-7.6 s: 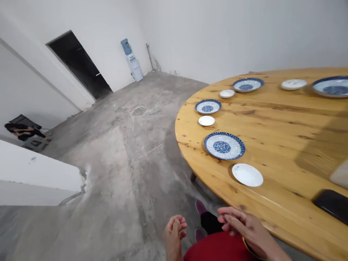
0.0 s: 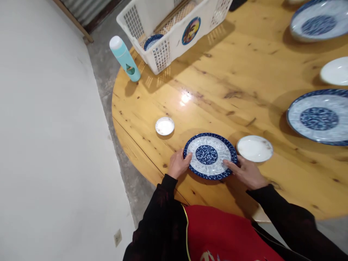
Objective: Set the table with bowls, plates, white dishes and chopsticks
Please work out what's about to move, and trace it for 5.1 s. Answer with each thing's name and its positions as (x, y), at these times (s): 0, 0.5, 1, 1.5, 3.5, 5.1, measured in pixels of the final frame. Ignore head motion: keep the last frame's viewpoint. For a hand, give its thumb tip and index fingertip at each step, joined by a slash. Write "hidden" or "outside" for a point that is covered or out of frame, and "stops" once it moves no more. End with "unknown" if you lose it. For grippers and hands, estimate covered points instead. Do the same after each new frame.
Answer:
blue and white patterned plate: (209, 155) (207, 173) (250, 202) outside (336, 114) outside
left hand: (190, 153)/(188, 157) (187, 164)/(189, 165) (225, 185)/(224, 184) outside (312, 129)/(294, 131) outside
right hand: (224, 160)/(227, 163) (226, 178)/(224, 178) unknown

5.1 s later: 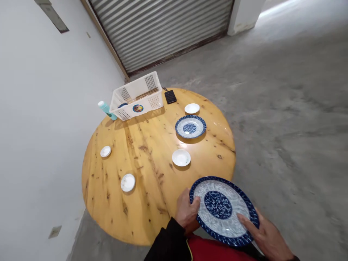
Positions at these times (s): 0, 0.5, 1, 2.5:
blue and white patterned plate: (222, 209) (344, 221) (307, 174) (199, 128)
left hand: (197, 198)/(197, 198) (291, 207)/(280, 206) (270, 168)/(267, 174) (190, 137)/(189, 139)

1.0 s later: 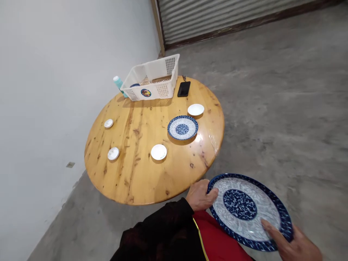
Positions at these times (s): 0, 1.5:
blue and white patterned plate: (246, 209) (190, 130)
left hand: (216, 190)/(211, 193) (174, 136)/(175, 137)
right hand: (271, 227)/(261, 217) (199, 127)/(202, 126)

